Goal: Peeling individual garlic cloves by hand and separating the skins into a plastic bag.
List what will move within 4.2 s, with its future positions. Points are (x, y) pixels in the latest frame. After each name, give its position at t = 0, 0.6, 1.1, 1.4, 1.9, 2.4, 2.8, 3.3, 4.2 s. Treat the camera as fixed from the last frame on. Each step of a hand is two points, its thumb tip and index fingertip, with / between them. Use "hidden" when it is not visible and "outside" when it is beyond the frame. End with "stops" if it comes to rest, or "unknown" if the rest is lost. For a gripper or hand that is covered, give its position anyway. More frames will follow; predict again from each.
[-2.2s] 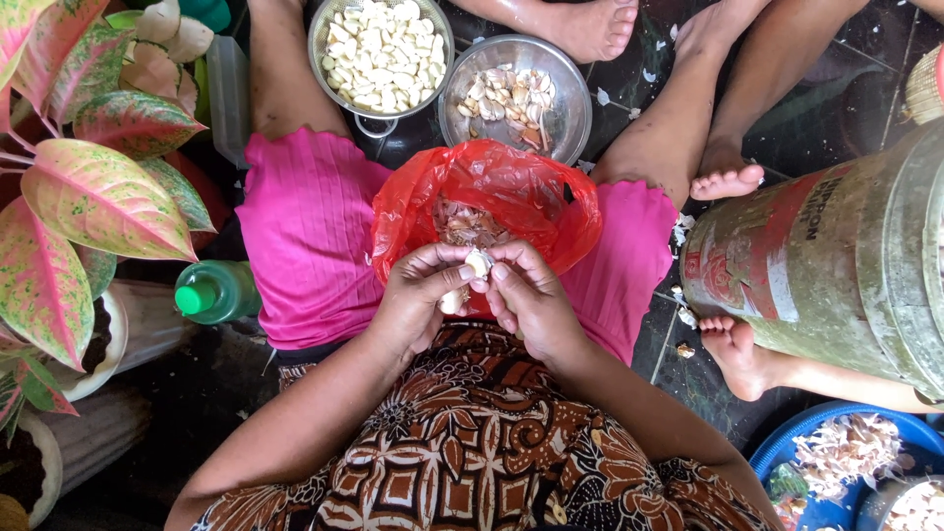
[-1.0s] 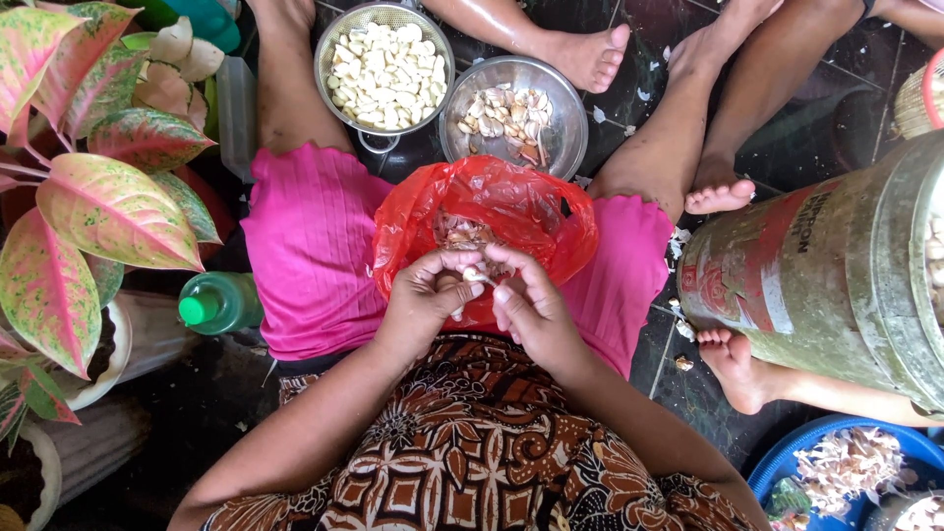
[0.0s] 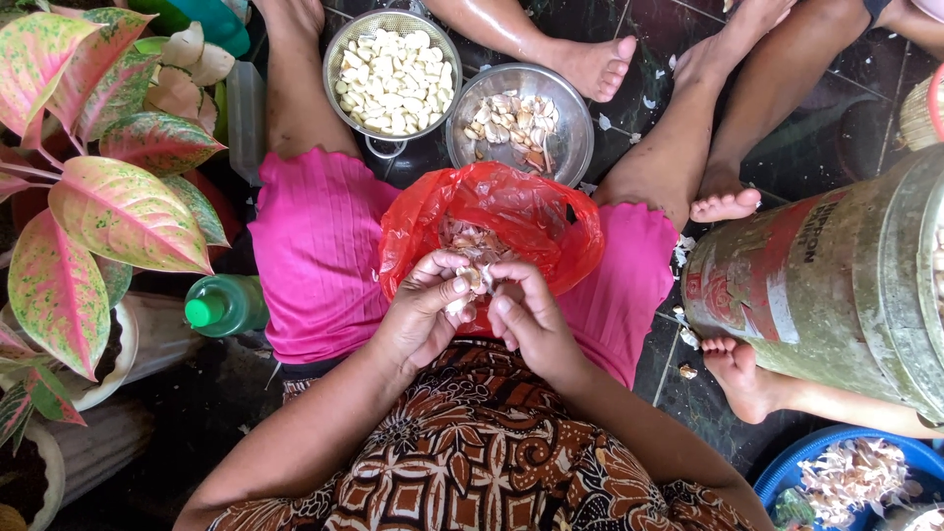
left hand: (465, 279)/(462, 261) (471, 279)/(466, 267) (479, 295)/(475, 269) (469, 278)/(464, 261) (474, 285)/(469, 270) (475, 287)/(472, 266) (477, 290)/(472, 272) (476, 289)/(480, 268) (456, 273)/(458, 242)
right hand: (500, 297)/(489, 269) (492, 294)/(481, 279) (515, 274)/(502, 253) (498, 296)/(489, 267) (505, 285)/(492, 273) (497, 300)/(492, 272) (501, 288)/(492, 275) (506, 283)/(497, 271) (504, 277)/(492, 261)

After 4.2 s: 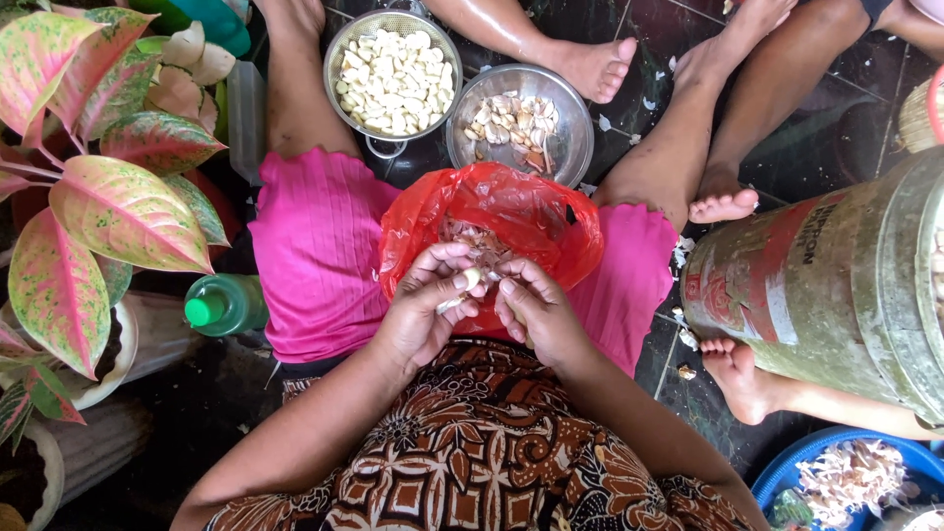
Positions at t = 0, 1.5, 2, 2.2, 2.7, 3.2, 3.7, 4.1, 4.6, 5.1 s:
small garlic cluster: hidden hidden (462, 257) (463, 270) (490, 292) (493, 305) (479, 319) (504, 298) (489, 297) (515, 267)
small paring knife: (522, 327) (581, 301) (526, 274) (531, 279) (529, 293) (527, 308) (524, 325) (540, 316) (560, 305) (580, 293)
left hand: (462, 277)/(464, 247) (421, 125)/(434, 102) (458, 274)/(474, 230) (466, 286)/(458, 237) (499, 313)/(484, 275) (493, 322)/(491, 289) (449, 314)/(480, 299) (498, 307)/(489, 292) (493, 298)/(487, 294) (538, 230)/(539, 225)
right hand: (509, 282)/(498, 267) (587, 299)/(550, 283) (510, 292)/(524, 217) (510, 288)/(505, 256) (518, 303)/(499, 268) (522, 303)/(504, 280) (530, 320)/(500, 305) (522, 311)/(505, 283) (551, 295)/(541, 270) (590, 283)/(566, 256)

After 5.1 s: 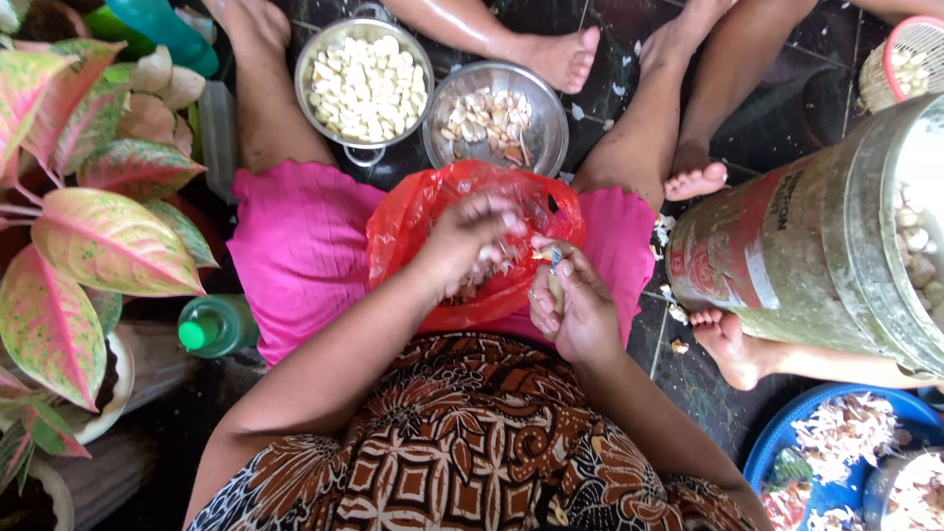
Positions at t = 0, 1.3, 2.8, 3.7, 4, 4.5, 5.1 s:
small garlic cluster: (491, 254) (489, 272) (497, 277) stops
small paring knife: (556, 273) hidden hidden (518, 285) stops
left hand: (510, 215)/(512, 209) (494, 269)/(492, 248) (496, 285)/(489, 272) (505, 288)/(494, 280) (503, 290)/(497, 279) (505, 288)/(496, 271) (501, 293)/(494, 282)
right hand: (565, 262)/(540, 238) (526, 272)/(516, 253) (520, 273)/(507, 268) (525, 266)/(512, 266) (522, 266)/(506, 276) (527, 267)/(512, 267) (526, 268)/(516, 280)

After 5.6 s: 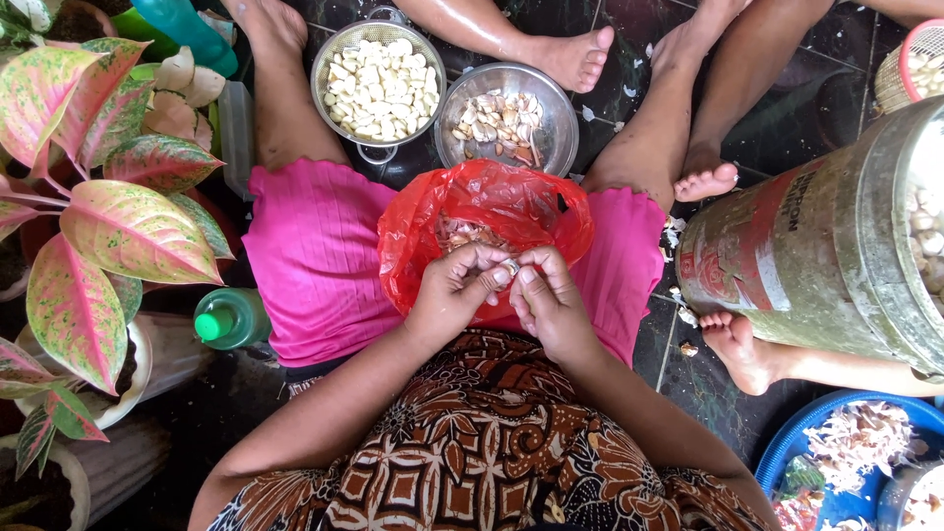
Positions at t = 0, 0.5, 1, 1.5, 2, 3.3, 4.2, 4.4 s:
small garlic cluster: (506, 268) (500, 277) (485, 272) (492, 271) (495, 274) (495, 279) (476, 268) (483, 264)
left hand: (509, 271)/(509, 257) (510, 282)/(503, 266) (490, 262)/(494, 246) (492, 266)/(485, 260) (498, 276)/(489, 259) (508, 292)/(489, 275) (466, 246)/(487, 240) (471, 259)/(488, 237)
right hand: (529, 269)/(522, 261) (568, 246)/(559, 236) (512, 280)/(502, 257) (522, 273)/(508, 262) (527, 282)/(509, 261) (520, 279)/(507, 268) (524, 272)/(522, 237) (523, 276)/(520, 245)

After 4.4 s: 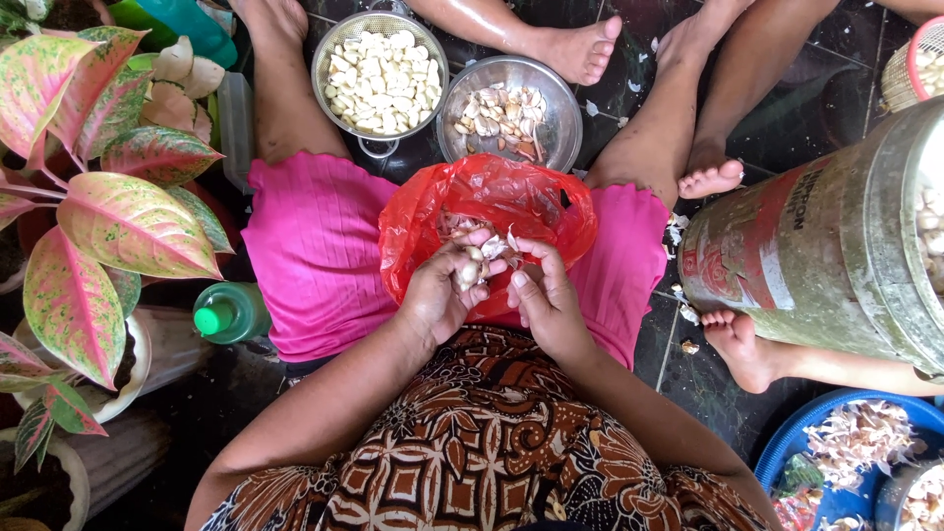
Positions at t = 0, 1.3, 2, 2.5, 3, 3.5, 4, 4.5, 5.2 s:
small garlic cluster: (479, 261) (487, 283) (487, 291) (486, 288) hidden hidden hidden hidden hidden
small garlic cluster: hidden hidden hidden hidden hidden (378, 182) (403, 182) (383, 171) (347, 149)
small paring knife: hidden hidden hidden hidden hidden (539, 240) (567, 252) (556, 246) (590, 234)
left hand: (467, 255)/(485, 234) (494, 258)/(492, 254) (495, 261)/(506, 257) (497, 278)/(510, 259) (387, 95)/(382, 100) (370, 143)/(390, 144) (405, 152)/(412, 154) (398, 160)/(402, 159) (353, 171)/(344, 118)
right hand: (519, 274)/(517, 242) (512, 275)/(503, 253) (525, 272)/(513, 256) (555, 255)/(545, 229) (557, 273)/(545, 260) (517, 247)/(524, 195) (572, 256)/(542, 229) (561, 245)/(524, 224) (597, 239)/(565, 213)

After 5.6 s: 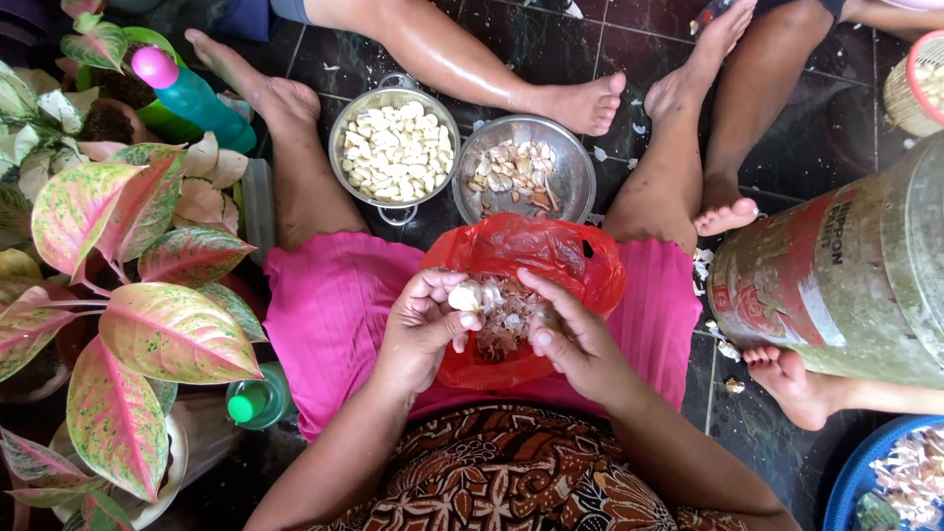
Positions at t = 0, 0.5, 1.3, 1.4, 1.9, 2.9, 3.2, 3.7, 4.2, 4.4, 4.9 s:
small garlic cluster: (468, 296) (483, 306) (493, 308) (491, 310) (487, 307) (492, 321) (492, 326) (494, 323) stops
small paring knife: hidden hidden hidden hidden hidden hidden hidden (517, 326) (530, 308) (530, 311) (521, 308)
left hand: (471, 318)/(459, 274) (492, 327)/(476, 287) (493, 327)/(485, 293) (494, 330)/(480, 299) (497, 327)/(469, 309) (478, 309)/(474, 309) (482, 315)/(477, 305) (485, 316)/(483, 304) (496, 329)/(490, 312) (504, 334)/(500, 309) (492, 316)/(494, 307)
right hand: (535, 331)/(524, 272) (514, 329)/(495, 279) (524, 324)/(503, 282) (525, 329)/(511, 281) (518, 330)/(506, 282) (516, 326)/(498, 296) (510, 333)/(493, 299) (527, 317)/(500, 303) (512, 317)/(511, 310) (498, 320)/(507, 313) (509, 316)/(504, 307)

